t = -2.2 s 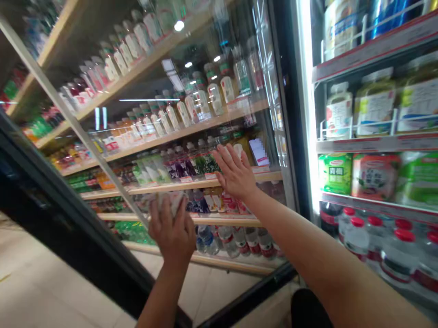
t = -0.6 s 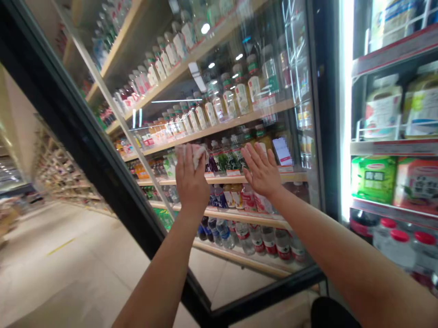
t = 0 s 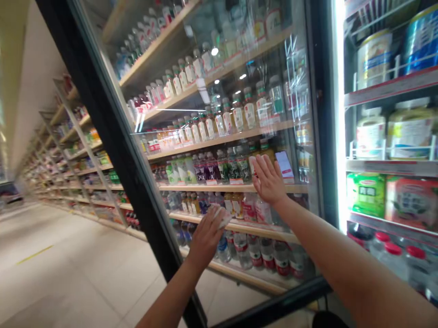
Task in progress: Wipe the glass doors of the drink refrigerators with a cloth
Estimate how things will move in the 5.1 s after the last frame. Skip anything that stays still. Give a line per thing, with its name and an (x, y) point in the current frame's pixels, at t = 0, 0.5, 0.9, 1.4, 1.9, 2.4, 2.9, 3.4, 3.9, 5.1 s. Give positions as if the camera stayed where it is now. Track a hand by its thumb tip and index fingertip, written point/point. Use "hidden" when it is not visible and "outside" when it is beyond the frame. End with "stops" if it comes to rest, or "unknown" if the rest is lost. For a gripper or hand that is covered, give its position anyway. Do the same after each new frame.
small white cloth: (220, 216) (199, 199) (215, 194) (225, 167) (205, 158) (198, 165) (194, 185) (211, 203) (224, 210) (202, 190)
left hand: (215, 223)/(228, 212) (195, 209)/(210, 197) (209, 202)/(221, 189) (226, 180)/(235, 169) (211, 171)/(216, 158) (205, 179)/(210, 164) (201, 192)/(204, 179) (210, 205)/(217, 196) (218, 211)/(227, 205) (208, 199)/(210, 187)

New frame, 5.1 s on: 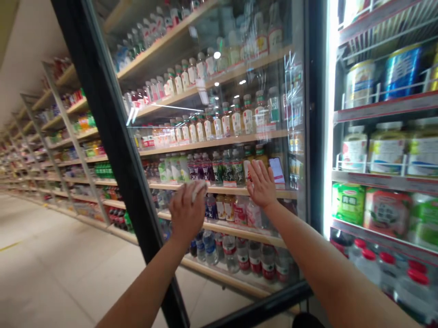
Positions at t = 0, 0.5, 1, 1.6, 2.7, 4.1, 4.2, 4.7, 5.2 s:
small white cloth: (196, 190) (215, 188) (228, 191) (215, 175) (218, 199) (206, 167) (213, 150) (236, 149) (245, 160)
black-framed glass refrigerator door: (216, 150) (213, 149) (211, 151) (220, 154) (218, 157) (211, 156) (211, 155) (212, 159) (215, 162)
left hand: (202, 199)/(205, 188) (212, 197)/(222, 186) (223, 197)/(234, 188) (215, 188)/(224, 178) (191, 192)/(185, 172) (192, 189)/(185, 170) stops
right hand: (249, 181)/(248, 164) (249, 180)/(247, 165) (248, 180)/(247, 164) (249, 181)/(248, 165) (222, 210)/(216, 201) (212, 179)/(202, 165) (217, 167)/(210, 150) (235, 162)/(233, 146) (245, 169)/(243, 155)

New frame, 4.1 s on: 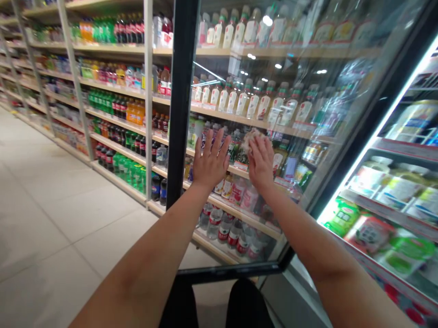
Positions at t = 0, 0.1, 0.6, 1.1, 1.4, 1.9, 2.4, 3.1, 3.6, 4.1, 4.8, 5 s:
small white cloth: (252, 141) (267, 127) (286, 135) (286, 149) (307, 137) (312, 153) (322, 157) (316, 134) (312, 115) (277, 118) (271, 91) (257, 111)
right hand: (252, 155)/(251, 138) (261, 145)/(265, 126) (278, 148)/(284, 131) (283, 158)/(285, 144) (298, 152)/(303, 138) (303, 163)/(309, 151) (316, 162)/(323, 151) unknown

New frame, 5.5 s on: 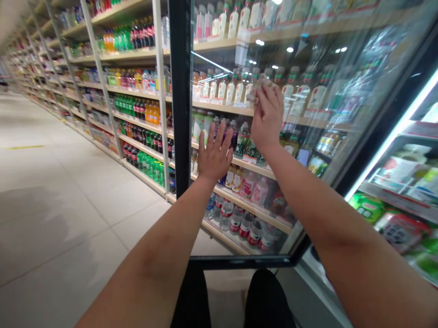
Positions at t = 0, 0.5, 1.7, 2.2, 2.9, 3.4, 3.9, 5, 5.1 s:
small white cloth: (261, 89) (267, 86) (329, 87) (344, 105) (346, 99) hidden hidden (253, 83) (271, 69)
black-framed glass refrigerator door: (268, 126) (266, 129) (266, 142) (266, 143) (264, 141) (265, 140) (264, 137) (268, 139) (269, 140)
right hand: (256, 110)/(248, 97) (262, 106)/(256, 92) (318, 103)/(324, 88) (329, 122)/(337, 108) (331, 115)/(339, 99) (315, 77)/(322, 55) (269, 70)/(267, 50) (252, 99)/(243, 86) (270, 86)/(265, 70)

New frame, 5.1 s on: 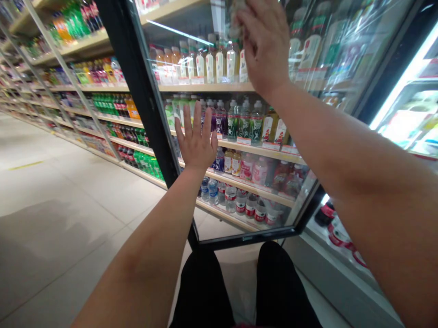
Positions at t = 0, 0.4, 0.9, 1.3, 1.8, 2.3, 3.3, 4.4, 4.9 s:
small white cloth: (241, 16) (299, 12) (339, 39) (357, 51) (345, 87) (301, 102) (227, 131) (218, 146) (229, 142)
black-framed glass refrigerator door: (253, 114) (256, 112) (260, 106) (255, 107) (252, 107) (253, 102) (250, 103) (252, 104) (256, 104)
left hand: (217, 133)/(208, 110) (218, 133)/(209, 110) (214, 118)/(204, 91) (195, 68)/(192, 14) (196, 70)/(190, 15) (200, 69)/(191, 17) (205, 68)/(189, 28) (201, 114)/(195, 82) (202, 133)/(195, 107)
right hand: (243, 41)/(235, 20) (289, 51)/(286, 28) (326, 62)/(333, 39) (347, 67)/(356, 44) (335, 103)/(340, 82) (296, 118)/(295, 100) (232, 144)/(217, 134) (224, 160)/(210, 152) (234, 157)/(221, 147)

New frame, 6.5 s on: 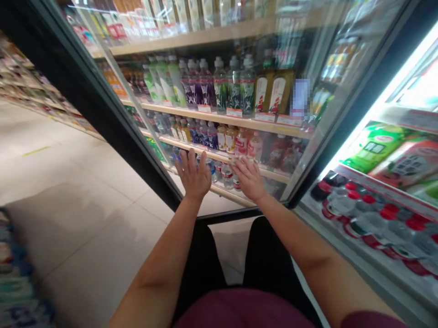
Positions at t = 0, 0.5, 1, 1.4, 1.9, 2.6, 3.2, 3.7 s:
small white cloth: (239, 165) (260, 162) (276, 158) (297, 156) (313, 158) (264, 137) (245, 155) (221, 149)
black-framed glass refrigerator door: (222, 105) (218, 110) (220, 112) (222, 110) (224, 105) (223, 106) (215, 93) (212, 93)
left hand: (208, 166)/(202, 153) (213, 164)/(205, 152) (213, 164)/(203, 152) (213, 164)/(203, 152) (221, 169)/(219, 159) (223, 165)/(224, 153) (214, 168)/(216, 154) (199, 156)/(195, 141)
right hand: (239, 172)/(229, 164) (254, 171)/(249, 162) (269, 167)/(271, 154) (291, 161)/(299, 148) (302, 162)/(313, 152) (258, 153)/(259, 137) (238, 165)/(235, 150) (217, 161)/(209, 147)

